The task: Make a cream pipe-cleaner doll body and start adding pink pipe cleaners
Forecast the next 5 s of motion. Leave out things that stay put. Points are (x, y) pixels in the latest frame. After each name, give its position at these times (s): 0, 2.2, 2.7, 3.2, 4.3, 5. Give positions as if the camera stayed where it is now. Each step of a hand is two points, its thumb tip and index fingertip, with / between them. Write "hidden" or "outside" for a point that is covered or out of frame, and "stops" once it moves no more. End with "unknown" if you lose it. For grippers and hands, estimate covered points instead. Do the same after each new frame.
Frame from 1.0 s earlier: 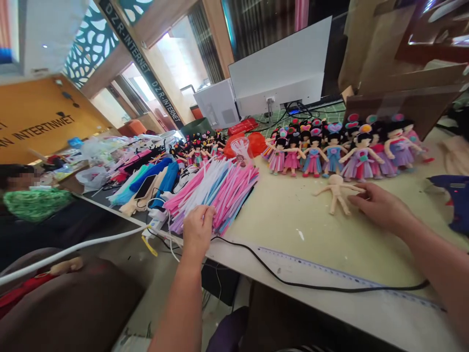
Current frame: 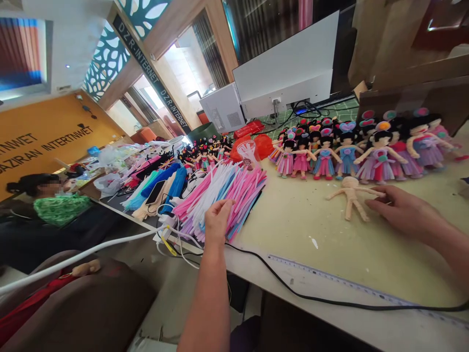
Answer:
left hand: (229, 202)/(233, 202) (232, 198)/(230, 202) (231, 197)/(228, 203) (233, 193)/(229, 197) (355, 217)/(351, 216) (320, 209)/(318, 210)

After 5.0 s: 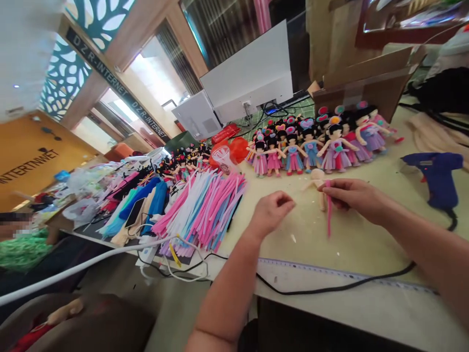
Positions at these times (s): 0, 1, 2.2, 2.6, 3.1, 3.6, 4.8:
pink pipe cleaner: (329, 208) (326, 220) (326, 221) (326, 220) (326, 221) (327, 221) (317, 221)
left hand: (293, 205)/(292, 207) (211, 208)/(210, 205) (204, 207)/(204, 201) (202, 206)/(206, 204) (204, 207)/(201, 197) (202, 206)/(195, 192) (216, 204)/(212, 199)
right hand: (315, 190)/(321, 195) (309, 200)/(313, 204) (309, 202)/(314, 205) (308, 200)/(313, 205) (309, 200)/(312, 205) (308, 201)/(313, 205) (309, 203)/(306, 202)

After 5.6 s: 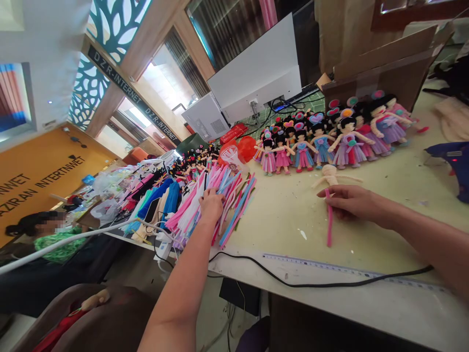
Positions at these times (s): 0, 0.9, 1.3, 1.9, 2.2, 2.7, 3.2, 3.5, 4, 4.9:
pink pipe cleaner: (330, 218) (330, 218) (330, 218) (330, 219) (333, 229) (307, 226) stops
long red pipe cleaner: hidden hidden hidden hidden hidden hidden hidden hidden (243, 184) (292, 206)
white pipe cleaner: hidden hidden hidden hidden hidden hidden hidden hidden (241, 189) (277, 205)
left hand: (220, 200)/(226, 201) (225, 199)/(227, 199) (218, 195)/(218, 197) (225, 200)/(229, 201) (234, 197)/(233, 199) (240, 198)/(239, 201) (231, 195)/(233, 197) (232, 195)/(233, 197) (234, 195)/(236, 197) (284, 208)/(289, 218)
right hand: (319, 199)/(316, 199) (320, 199)/(317, 200) (317, 200)/(317, 201) (319, 200)/(316, 201) (317, 208)/(314, 203) (319, 208)/(313, 204) (321, 207)/(313, 204) (320, 207)/(313, 204) (323, 207)/(313, 202) (308, 211)/(305, 216)

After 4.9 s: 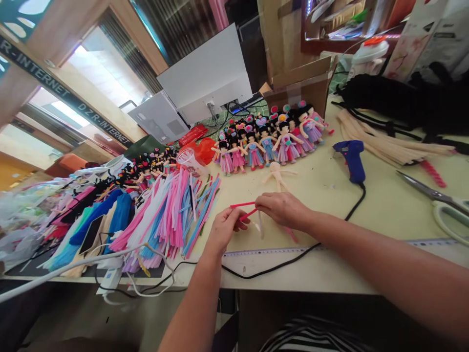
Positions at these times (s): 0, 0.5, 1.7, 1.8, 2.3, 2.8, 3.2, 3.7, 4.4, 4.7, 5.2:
cream pipe-cleaner doll body: (278, 176) (278, 176) (271, 177) (271, 177) (273, 177) (276, 174) (273, 173) (272, 174) (267, 177) (267, 179) (268, 175)
long red pipe cleaner: (244, 204) (227, 207) stops
short red pipe cleaner: (248, 214) (279, 161) (274, 174) (275, 174) (275, 174) (275, 173) (273, 169) (271, 171) (271, 173) (269, 177) (272, 172)
left hand: (239, 207)/(245, 216) (294, 231)/(293, 224) (274, 175)/(271, 173) (276, 175)/(274, 173) (273, 175)/(271, 171) (279, 173)/(275, 173) (273, 170)/(268, 169) (272, 171)/(268, 169) (268, 169)/(268, 170) (267, 171)/(270, 174) (270, 169)/(268, 168)
right hand: (259, 206)/(258, 211) (282, 172)/(285, 173) (282, 172)/(283, 173) (283, 172)/(284, 174) (285, 169)/(284, 173) (283, 169)/(283, 173) (277, 169)/(277, 171) (275, 169)/(276, 167) (272, 173)/(272, 171) (269, 178)/(266, 175) (271, 172)/(275, 171)

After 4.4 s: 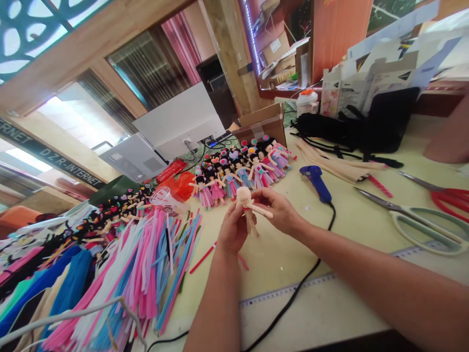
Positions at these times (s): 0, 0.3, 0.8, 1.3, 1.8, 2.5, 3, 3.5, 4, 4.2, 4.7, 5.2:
cream pipe-cleaner doll body: (248, 208) (248, 211) (249, 207) (248, 207) (248, 205) (246, 206) (247, 207) (243, 209) (247, 208) (248, 206) (244, 205) (239, 221)
left hand: (245, 203)/(246, 203) (244, 205)/(249, 206) (248, 202)/(247, 200) (257, 209)/(254, 198) (255, 206)/(248, 198) (250, 205)/(244, 200) (251, 207)/(245, 201) (249, 207)/(244, 203) (256, 207)/(247, 202) (257, 205)/(254, 204) (253, 207)/(242, 201) (242, 208)/(237, 203)
right hand: (249, 206)/(250, 203) (247, 211)/(244, 208) (248, 206)/(252, 203) (251, 204)/(252, 205) (254, 204)/(253, 205) (254, 203)/(251, 200) (255, 202)/(254, 202) (254, 204)/(251, 204) (255, 205)/(255, 207) (255, 205)/(255, 205) (257, 206)/(259, 208) (262, 209)/(265, 210)

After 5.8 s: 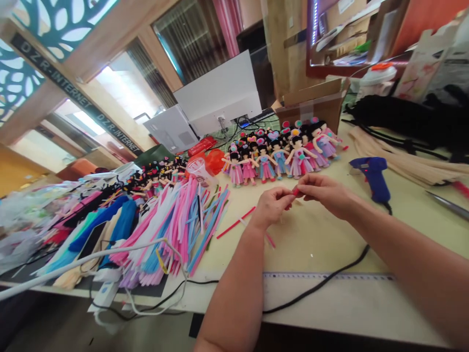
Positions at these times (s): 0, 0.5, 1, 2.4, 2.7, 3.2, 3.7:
long red pipe cleaner: (237, 223) (237, 223) (237, 223) (237, 223) (245, 217) (225, 209) (254, 214)
short red pipe cleaner: (296, 193) (294, 193) (283, 203) (225, 211) (228, 209) hidden hidden
left hand: (298, 196)/(297, 199) (291, 202)/(290, 207) (281, 208)/(278, 214) (223, 213)/(220, 214) (239, 224)/(239, 226) (224, 216)/(226, 208) (257, 213)/(248, 212)
right hand: (294, 188)/(301, 189) (291, 187)/(299, 190) (285, 199)/(288, 198) (295, 197)/(292, 192) (296, 196)/(294, 199) (275, 224)/(273, 229) (267, 229)/(269, 235)

